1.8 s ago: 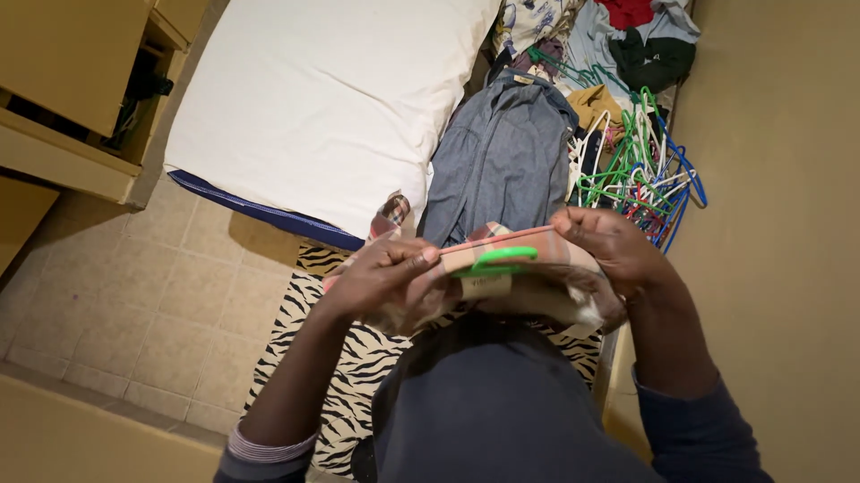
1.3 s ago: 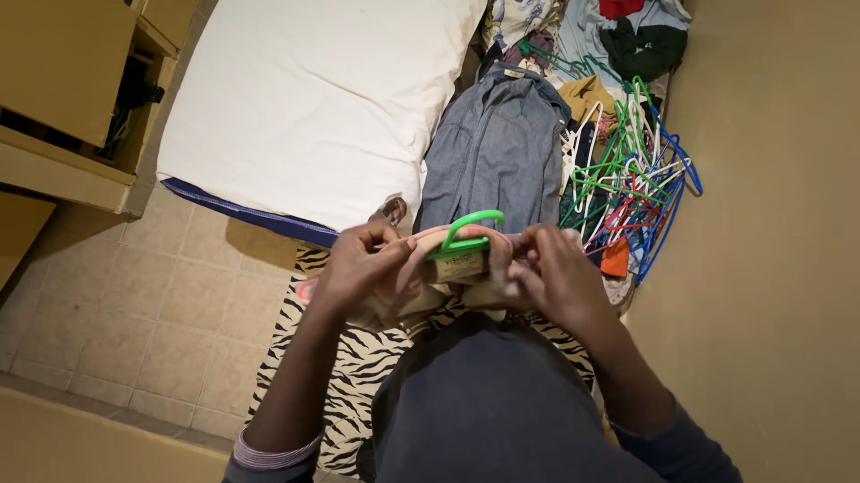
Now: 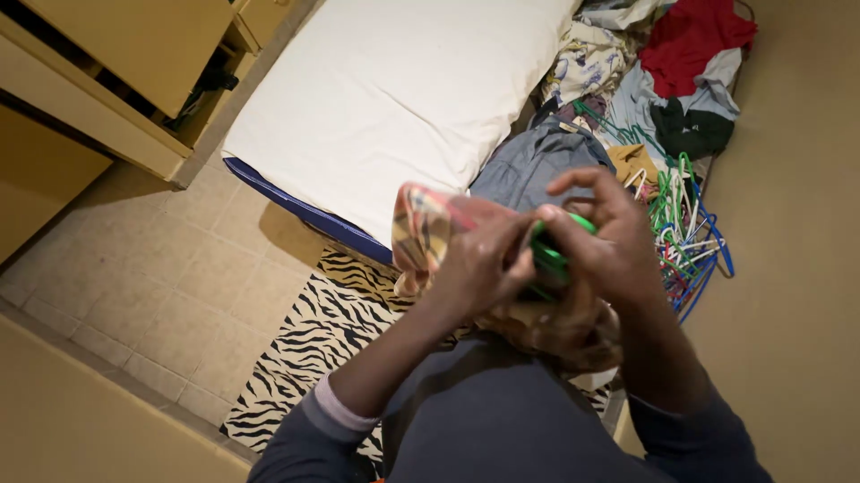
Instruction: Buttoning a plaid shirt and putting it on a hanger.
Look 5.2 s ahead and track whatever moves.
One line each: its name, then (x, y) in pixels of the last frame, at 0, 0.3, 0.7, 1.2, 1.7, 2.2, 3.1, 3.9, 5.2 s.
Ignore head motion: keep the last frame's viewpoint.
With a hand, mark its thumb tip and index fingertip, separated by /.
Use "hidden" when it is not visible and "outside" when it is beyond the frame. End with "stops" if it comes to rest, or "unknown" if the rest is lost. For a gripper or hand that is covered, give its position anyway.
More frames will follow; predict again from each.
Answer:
brown and red plaid shirt: (517, 295) (531, 268) (535, 273) (423, 272) (450, 290) (466, 209) (400, 144) (419, 158) (427, 156)
green plastic hanger: (551, 251) (614, 237) (625, 234) (552, 240) (464, 262) (433, 160) (398, 10) hidden hidden
left hand: (526, 251)/(530, 214) (432, 256)/(411, 224) (402, 239)/(410, 235) (288, 251)/(290, 231) (429, 299)/(425, 273) (418, 212)/(397, 192) (364, 37)/(340, 17) (361, 245)/(344, 239) (387, 245)/(384, 238)
right hand: (545, 217)/(555, 191) (628, 211)/(652, 194) (645, 207)/(672, 200) (577, 231)/(602, 213) (469, 254)/(480, 225) (545, 239)/(553, 218) (480, 160)/(485, 160) (436, 240)/(450, 236) (448, 241)/(451, 231)

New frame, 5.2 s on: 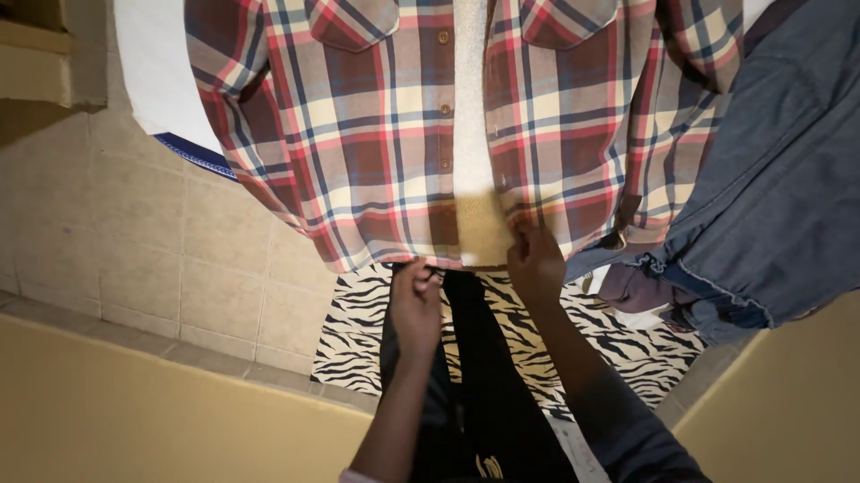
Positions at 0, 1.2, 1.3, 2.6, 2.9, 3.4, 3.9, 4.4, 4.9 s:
brown and red plaid shirt: (457, 94) (459, 94) (461, 93) (477, 93) (479, 92) (488, 94) stops
left hand: (427, 278)/(419, 265) (450, 205)/(447, 197) (451, 203)/(450, 196) (471, 228)/(470, 223) (472, 227)/(471, 219) (480, 224)/(475, 216) (474, 221)/(472, 214) (480, 224)/(470, 223) (483, 238)/(474, 219)
right hand: (516, 244)/(520, 227) (471, 216)/(479, 206) (471, 215)/(480, 206) (484, 231)/(492, 222) (484, 230)/(484, 218) (484, 231)/(485, 225) (483, 227)/(493, 218) (483, 227)/(490, 224) (495, 226)/(493, 226)

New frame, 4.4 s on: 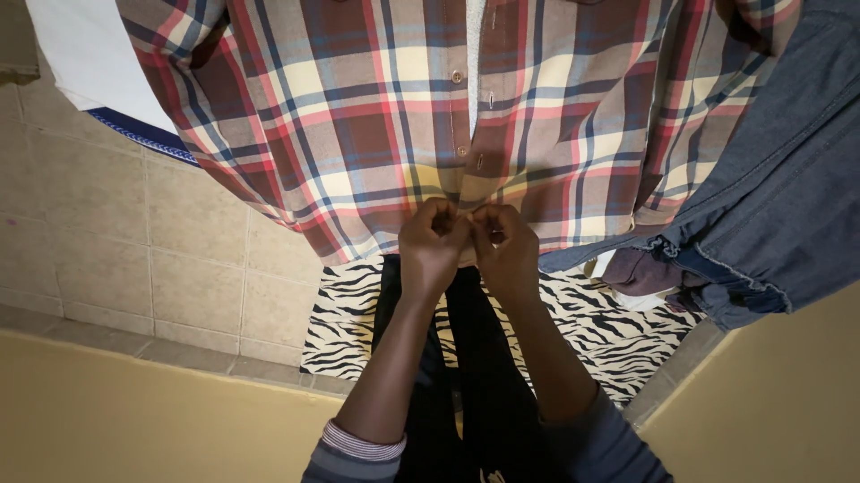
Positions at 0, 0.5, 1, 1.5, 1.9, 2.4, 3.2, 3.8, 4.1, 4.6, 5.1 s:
brown and red plaid shirt: (468, 67) (471, 69) (475, 73) (482, 88) (494, 96) (479, 91) (466, 85) (468, 76) (463, 70) (466, 67) (467, 83)
left hand: (469, 217)/(458, 215) (473, 232)/(462, 210) (385, 242)/(378, 228) (307, 217)/(272, 199) (164, 243)/(164, 262) (473, 257)/(459, 243) (478, 243)/(476, 236) (482, 241)/(475, 224) (477, 221)/(474, 214) (350, 219)/(320, 214) (295, 250)/(302, 245)
right hand: (472, 220)/(480, 215) (486, 217)/(484, 218) (479, 230)/(497, 237) (495, 226)/(502, 234) (498, 240)/(504, 233) (483, 247)/(499, 240) (492, 242)/(487, 235) (497, 232)/(489, 233) (485, 236)/(489, 235) (598, 204)/(637, 187) (646, 219)/(644, 240)

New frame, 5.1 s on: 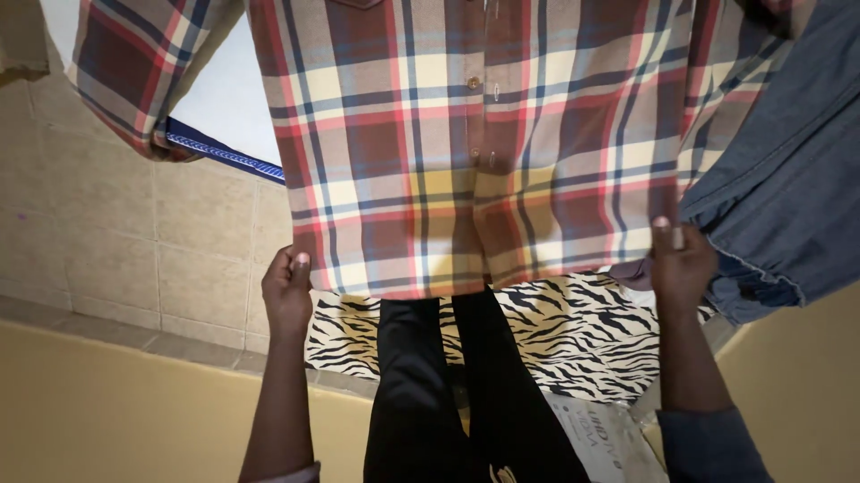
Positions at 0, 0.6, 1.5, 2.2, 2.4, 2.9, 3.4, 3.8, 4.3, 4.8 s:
left hand: (307, 254)/(313, 249) (397, 216)/(393, 203) (489, 160)/(487, 157) (492, 165)/(489, 156) (495, 163)/(492, 152) (489, 148)/(478, 141) (476, 148)/(478, 140) (467, 160)/(469, 148) (483, 159)/(480, 151) (490, 164)/(471, 152)
right hand: (659, 221)/(657, 242) (485, 195)/(505, 189) (501, 167)/(506, 158) (503, 169)/(513, 162) (504, 171)/(511, 161) (490, 162)/(498, 152) (493, 158)/(506, 152) (490, 167)/(505, 161) (494, 171)/(502, 162) (490, 164)/(491, 155)

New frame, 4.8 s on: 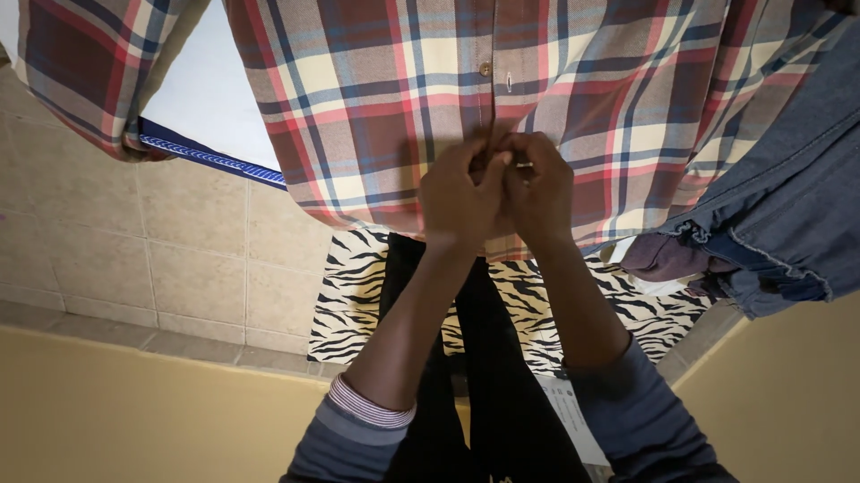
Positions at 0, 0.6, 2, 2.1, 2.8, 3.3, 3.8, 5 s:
brown and red plaid shirt: (490, 66) (495, 68) (509, 73) (507, 73) (499, 91) (476, 107) (487, 107) (479, 64)
left hand: (504, 155)/(483, 142) (503, 159)/(483, 146) (505, 154)/(505, 142) (513, 156)/(505, 138) (348, 226)/(331, 218) (280, 258)/(295, 261) (355, 245)/(334, 230) (476, 130)/(470, 113)
right hand: (503, 155)/(505, 145) (512, 159)/(517, 154) (510, 163)/(514, 160) (512, 165)/(511, 158) (646, 224)/(665, 214) (649, 241)/(645, 264) (585, 221)/(590, 219) (496, 127)/(508, 131)

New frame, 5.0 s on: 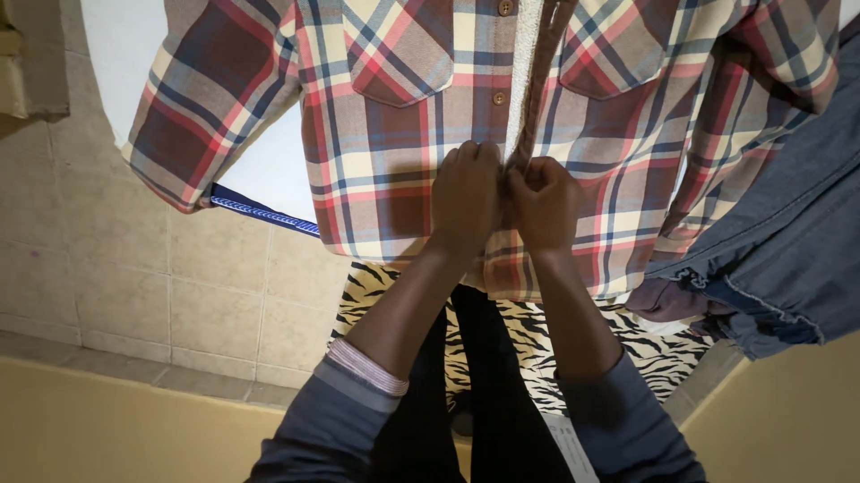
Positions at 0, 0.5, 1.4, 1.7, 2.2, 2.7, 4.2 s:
left hand: (495, 174)/(490, 160) (514, 172)/(507, 160) (520, 158)/(505, 158) (517, 159)/(503, 159) (502, 162)/(489, 147) (509, 172)/(504, 150) (506, 153)/(501, 120)
right hand: (512, 171)/(523, 174) (524, 170)/(528, 165) (515, 170)/(514, 167) (530, 169)/(532, 161) (514, 174)/(518, 167) (524, 171)/(520, 172) (517, 170)/(511, 172)

